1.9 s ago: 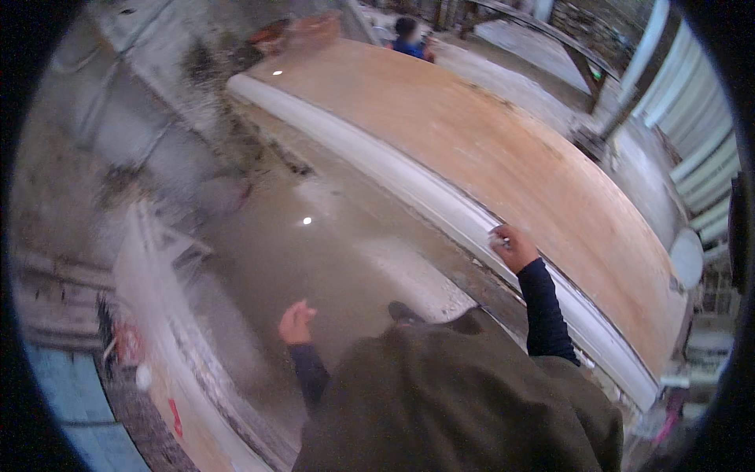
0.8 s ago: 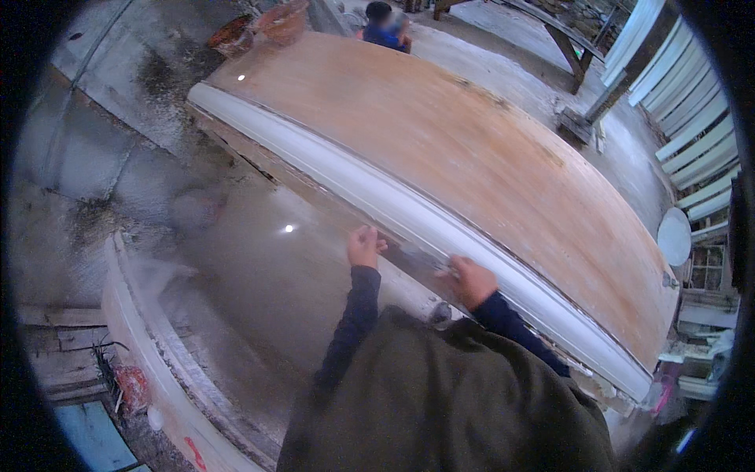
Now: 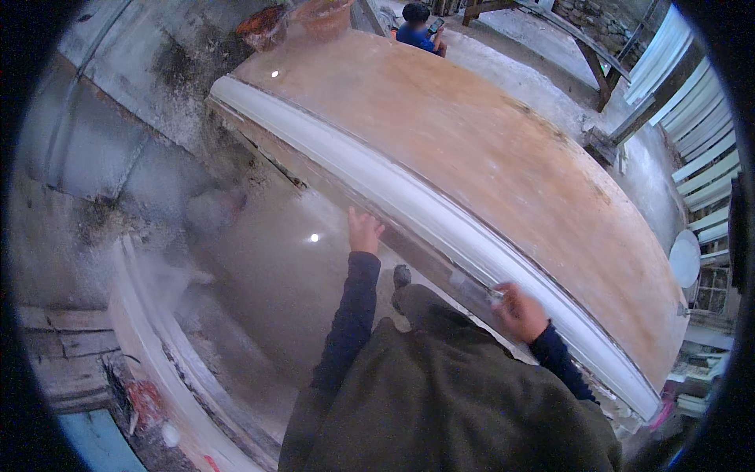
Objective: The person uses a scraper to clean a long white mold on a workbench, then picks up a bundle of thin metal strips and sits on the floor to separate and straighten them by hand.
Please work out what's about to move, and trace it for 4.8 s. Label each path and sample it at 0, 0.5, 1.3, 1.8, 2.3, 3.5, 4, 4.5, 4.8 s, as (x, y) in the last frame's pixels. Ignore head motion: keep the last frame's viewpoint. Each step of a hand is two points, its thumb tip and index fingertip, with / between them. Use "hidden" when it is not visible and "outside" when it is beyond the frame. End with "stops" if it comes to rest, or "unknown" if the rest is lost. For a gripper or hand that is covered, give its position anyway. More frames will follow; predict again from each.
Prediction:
metal scraper with dark blade: (475, 290) (387, 261) (375, 222) (376, 222) (362, 212) (330, 187) (303, 169) (264, 144) (252, 135)
left hand: (374, 218)/(362, 208) (335, 192)/(336, 187) (335, 182)/(343, 185) (333, 181)/(345, 185) (340, 191)/(350, 193) (267, 146)/(274, 147) (275, 157)/(279, 154) (240, 125)/(250, 128) (235, 121)/(243, 121)
right hand: (495, 306)/(501, 290) (409, 286)/(405, 265) (388, 243)/(390, 238) (381, 236)/(381, 231) (368, 227)/(372, 224) (330, 202)/(335, 200) (302, 178)/(307, 178) (266, 152)/(274, 155) (254, 140)/(260, 144)

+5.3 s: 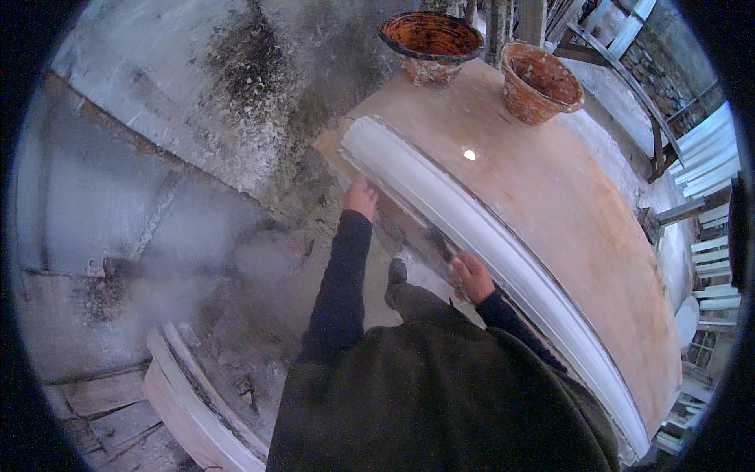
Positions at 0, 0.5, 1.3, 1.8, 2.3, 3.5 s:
metal scraper with dark blade: (441, 244) (433, 245) (411, 224) (376, 175) (372, 182) (498, 226)
left hand: (361, 174)/(367, 175) (345, 155)/(372, 172) (342, 160)/(378, 174) (337, 132)/(353, 142) (367, 133)/(368, 133) (352, 137)/(357, 134)
right hand: (453, 260)/(449, 262) (439, 261)/(441, 262) (410, 232)/(415, 230) (388, 191)/(391, 196) (375, 189)/(381, 186) (488, 253)/(506, 237)

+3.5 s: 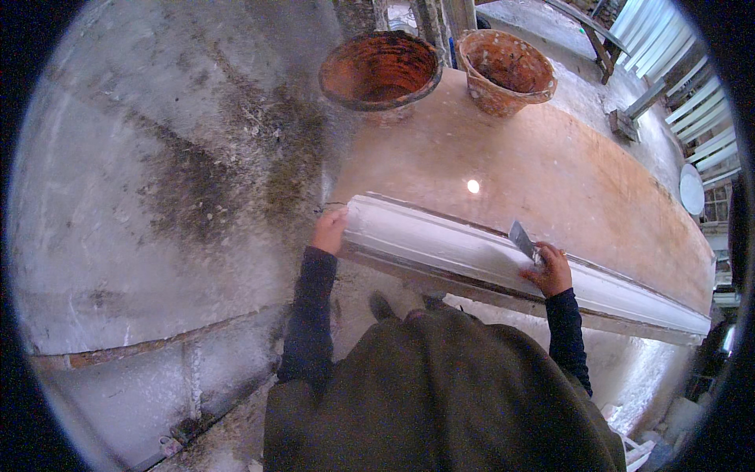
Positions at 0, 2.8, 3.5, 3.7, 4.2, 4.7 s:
metal scraper with dark blade: (525, 243) (353, 307) (270, 433) (260, 430) (258, 435) (280, 454)
left hand: (344, 217)/(346, 209) (369, 460)/(364, 454) outside outside outside outside
right hand: (527, 272)/(536, 250) (372, 326)/(352, 325) (276, 440)/(264, 441) (259, 440)/(248, 436) (252, 446)/(245, 440) (273, 465)/(266, 462)

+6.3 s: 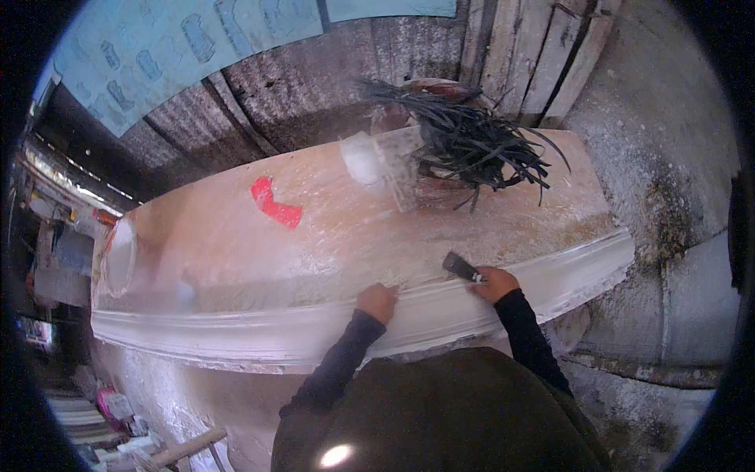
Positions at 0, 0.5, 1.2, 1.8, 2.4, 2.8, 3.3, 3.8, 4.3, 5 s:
metal scraper with dark blade: (462, 269) (504, 211) hidden hidden (513, 232) (513, 232) hidden hidden hidden hidden
bundle of thin dark strips: (462, 132) (462, 132) (428, 117) (506, 219) (403, 422) outside outside (215, 455) (164, 465) (98, 395)
left hand: (394, 300)/(394, 291) (390, 297)/(389, 292) (444, 273)/(444, 249) (526, 268)/(522, 223) (458, 412)/(451, 403) outside outside (209, 454)/(207, 447) (149, 461)/(150, 462) (105, 406)/(106, 405)
right hand: (473, 285)/(479, 268) (512, 233)/(516, 219) (420, 104)/(422, 88) (549, 258)/(559, 215) (506, 416)/(487, 383) outside outside (223, 460)/(223, 456) (140, 432)/(141, 429) (96, 411)/(94, 406)

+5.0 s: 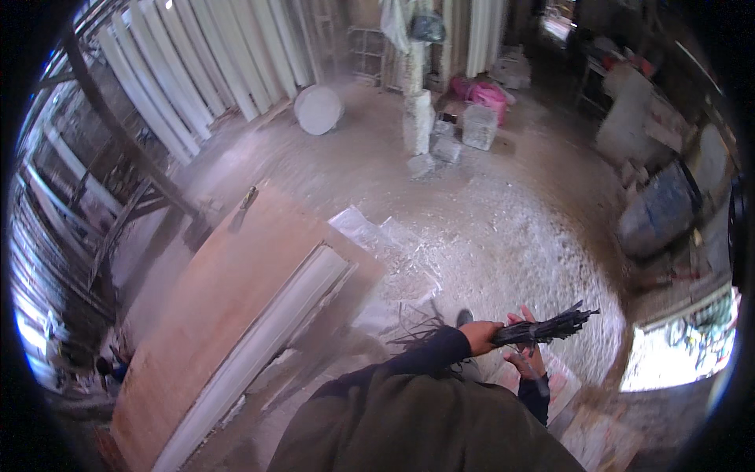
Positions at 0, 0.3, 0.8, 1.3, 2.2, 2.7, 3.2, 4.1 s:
bundle of thin dark strips: (531, 333) (494, 180) (337, 141) (266, 118) (143, 193) (111, 223) (103, 226) (131, 197)
left hand: (501, 345)/(502, 336) (482, 218)/(484, 210) (345, 145)/(339, 141) (276, 135)/(272, 135) (154, 189)/(151, 192) (119, 215)/(120, 217) (106, 224)/(108, 225) (123, 211)/(125, 214)
right hand: (507, 354)/(522, 316) (476, 183)/(477, 187) (331, 147)/(337, 152) (264, 116)/(258, 119) (159, 195)/(155, 200) (121, 217)/(121, 219) (108, 226)/(110, 228) (130, 205)/(135, 207)

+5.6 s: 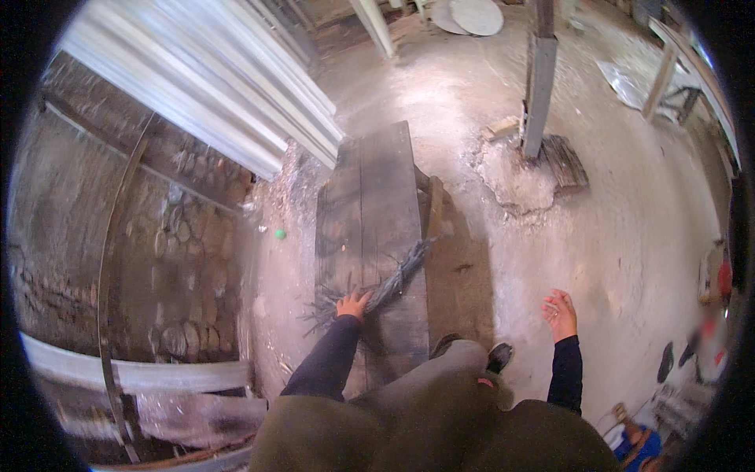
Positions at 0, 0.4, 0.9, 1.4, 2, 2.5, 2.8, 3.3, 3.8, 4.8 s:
bundle of thin dark strips: (383, 289) (386, 309) (370, 308) (376, 275) (352, 283) stops
single thin dark strip: hidden hidden hidden (430, 287) (465, 341) (438, 375) (407, 371) (366, 370) (398, 347) (357, 325)
left hand: (362, 310)/(369, 292) (365, 326)/(377, 306) (373, 336)/(369, 311) (375, 295)/(366, 268) outside outside (362, 464)/(378, 456) (336, 355)/(339, 348) (352, 334)/(350, 329) (367, 347)/(368, 348)
right hand: (557, 297)/(554, 293) (421, 327)/(420, 323) (388, 304)/(385, 298) (441, 313)/(445, 311) (467, 364)/(473, 360) (430, 372)/(435, 367) (404, 378)/(408, 371) (393, 393)/(400, 391) (454, 370)/(456, 355) (373, 369)/(376, 368)

